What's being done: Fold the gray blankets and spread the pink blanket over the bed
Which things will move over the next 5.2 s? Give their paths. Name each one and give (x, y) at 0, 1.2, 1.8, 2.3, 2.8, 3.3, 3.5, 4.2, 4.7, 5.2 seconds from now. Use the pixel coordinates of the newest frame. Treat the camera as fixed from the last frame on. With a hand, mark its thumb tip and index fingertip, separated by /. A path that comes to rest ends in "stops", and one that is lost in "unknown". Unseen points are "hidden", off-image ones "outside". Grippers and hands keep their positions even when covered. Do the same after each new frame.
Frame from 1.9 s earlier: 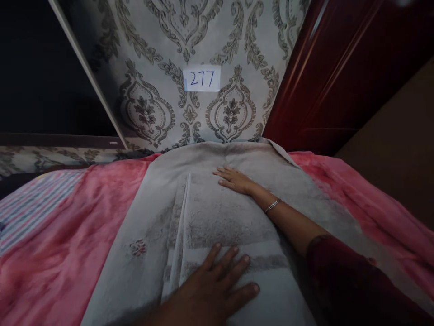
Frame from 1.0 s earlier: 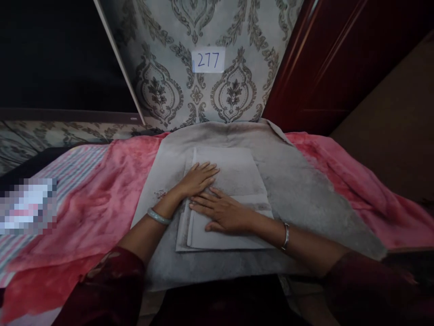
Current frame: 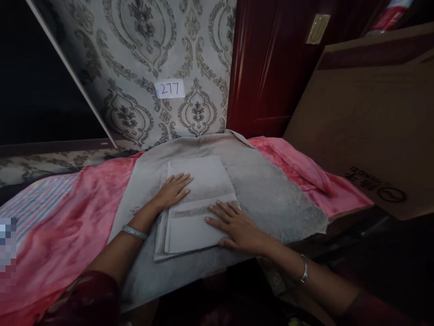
folded gray blanket with white striped border: (198, 200) (198, 200) (198, 200) (198, 200) (198, 200) (198, 200) (198, 200) (198, 200) (200, 200) (191, 154)
left hand: (189, 189)/(193, 179) (216, 167)/(218, 162) (208, 180)/(212, 174) (194, 189)/(198, 178) (193, 188)/(196, 178) (160, 208)/(173, 197) (151, 223)/(174, 209) (156, 234)/(175, 220) (157, 227)/(175, 217) (110, 106)/(117, 116)
right hand: (218, 247)/(206, 221) (220, 233)/(206, 209) (218, 227)/(207, 212) (184, 253)/(170, 232) (190, 286)/(172, 254) (247, 208)/(239, 198) (247, 212)/(233, 199) (239, 218)/(229, 207) (236, 212)/(225, 202) (259, 96)/(248, 105)

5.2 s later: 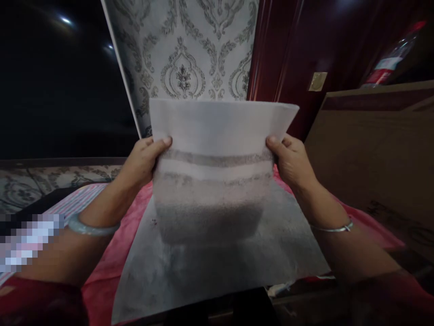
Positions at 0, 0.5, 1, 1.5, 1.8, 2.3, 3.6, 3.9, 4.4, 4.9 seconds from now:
folded gray blanket with white striped border: (216, 174) (211, 219) stops
left hand: (170, 140)/(170, 145) (186, 188)/(187, 189) (190, 191)/(187, 192) (188, 190)/(185, 192) (182, 190)/(182, 187) (199, 200)/(205, 196) (228, 195)/(233, 194) (226, 196)/(232, 194) (194, 199)/(199, 196) (192, 199)/(199, 197)
right hand: (267, 137)/(260, 141) (233, 184)/(230, 188) (230, 186)/(231, 191) (235, 189)/(232, 191) (227, 189)/(224, 183) (200, 233)/(193, 216) (227, 259)/(212, 237) (231, 279)/(213, 251) (180, 238)/(173, 223) (176, 295)/(161, 267)

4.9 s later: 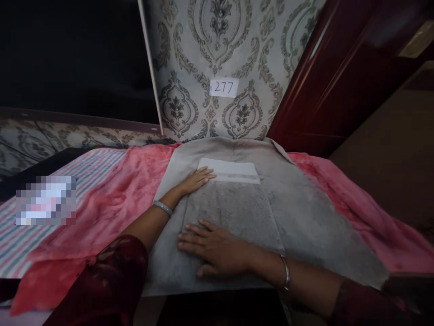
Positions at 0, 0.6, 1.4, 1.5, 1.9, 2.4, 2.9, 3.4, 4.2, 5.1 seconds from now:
left hand: (208, 179)/(215, 178) (233, 200)/(236, 188) (216, 192)/(210, 178) (215, 192)/(209, 178) (203, 173)/(198, 165) (206, 164)/(202, 166) (210, 159)/(205, 163) (207, 162)/(204, 165) (218, 173)/(217, 163) (203, 166)/(198, 162)
right hand: (193, 280)/(177, 248) (240, 181)/(235, 172) (229, 178)/(228, 169) (229, 179)/(228, 170) (233, 176)/(231, 169) (254, 168)/(247, 168) (252, 167)/(248, 173) (252, 167)/(249, 174) (247, 173)/(252, 162) (249, 174)/(251, 171)

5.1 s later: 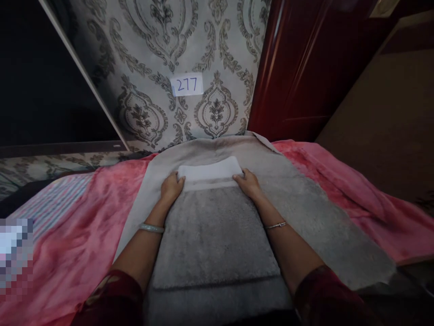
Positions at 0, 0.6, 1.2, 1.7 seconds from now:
folded gray blanket with white striped border: (212, 216) (211, 215) (212, 228) (212, 228)
left hand: (182, 177)/(177, 173) (178, 177)/(178, 173) (202, 212)/(203, 193) (190, 271)/(193, 238)
right hand: (233, 176)/(236, 173) (237, 174)/(235, 173) (220, 217)/(215, 198) (251, 267)/(237, 241)

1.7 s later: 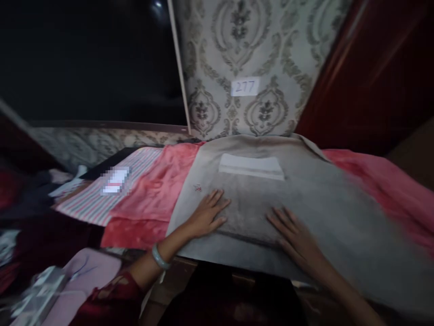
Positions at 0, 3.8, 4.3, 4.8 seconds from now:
folded gray blanket with white striped border: (249, 197) (243, 185) (238, 193) (238, 196)
left hand: (226, 220)/(231, 202) (215, 165)/(214, 162) (213, 189)/(211, 183) (205, 194)/(201, 183)
right hand: (276, 237)/(267, 216) (271, 170)/(270, 166) (274, 200)/(268, 193) (280, 207)/(276, 196)

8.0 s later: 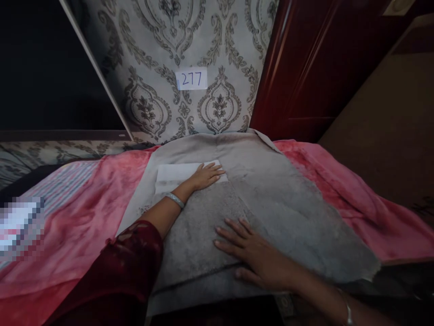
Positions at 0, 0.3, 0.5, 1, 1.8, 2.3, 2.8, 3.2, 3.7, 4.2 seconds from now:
left hand: (219, 178)/(225, 173) (215, 177)/(219, 171) (194, 179)/(201, 172) (180, 187)/(188, 180) (174, 185)/(181, 178) (173, 184)/(179, 177) (194, 181)/(201, 175) (194, 182)/(201, 175) (173, 184)/(176, 173) (137, 252)/(144, 233)
right hand: (232, 277)/(214, 242) (234, 292)/(216, 249) (201, 254)/(187, 221) (176, 264)/(164, 238) (147, 265)/(138, 243) outside/(107, 318) (186, 224)/(180, 204) (196, 301)/(177, 260) (243, 235)/(238, 213) (242, 220)/(243, 199)

